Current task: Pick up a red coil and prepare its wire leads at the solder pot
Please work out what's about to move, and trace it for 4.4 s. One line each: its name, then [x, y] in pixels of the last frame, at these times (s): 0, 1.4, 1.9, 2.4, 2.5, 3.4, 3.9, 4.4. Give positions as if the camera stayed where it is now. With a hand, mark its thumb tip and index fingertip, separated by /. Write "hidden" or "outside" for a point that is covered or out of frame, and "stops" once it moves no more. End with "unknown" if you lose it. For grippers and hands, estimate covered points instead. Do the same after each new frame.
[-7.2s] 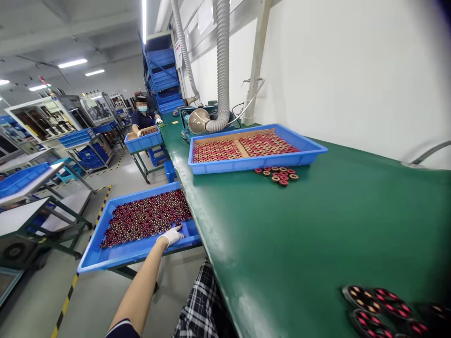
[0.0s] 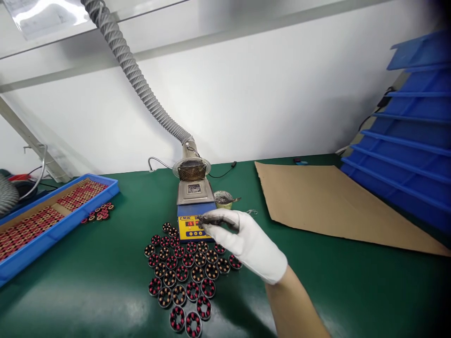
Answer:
red wire-wound coil with metal ring: [235, 262] [234, 263] [203, 202] [184, 210] stops
right hand: [202, 228]/[197, 223] [241, 282]/[227, 254] [197, 212]/[200, 192] [187, 204]/[180, 199] [185, 204]/[180, 197] [186, 209]/[180, 199] [182, 206]/[176, 199] [187, 203]/[181, 201]

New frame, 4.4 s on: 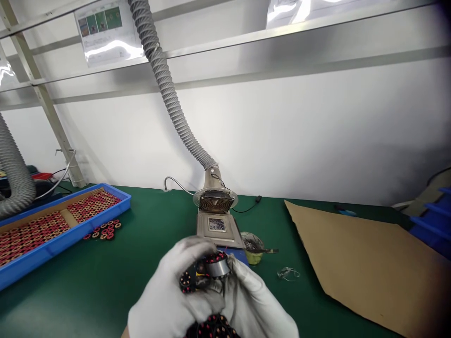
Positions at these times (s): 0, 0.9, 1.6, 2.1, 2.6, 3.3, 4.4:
red wire-wound coil with metal ring: [217, 265] [208, 270] [209, 263] [220, 259] [218, 272] [219, 274] [218, 270]
left hand: [209, 282]/[213, 250] [201, 257]/[206, 262] [204, 266]/[209, 254] [212, 278]/[214, 245] [188, 253]/[193, 251] [198, 267]/[208, 269] [196, 253]/[190, 240]
right hand: [229, 258]/[218, 250] [216, 268]/[208, 253] [216, 265]/[212, 250] [235, 250]/[220, 243] [225, 267]/[212, 251] [225, 272]/[211, 252] [219, 283]/[226, 275]

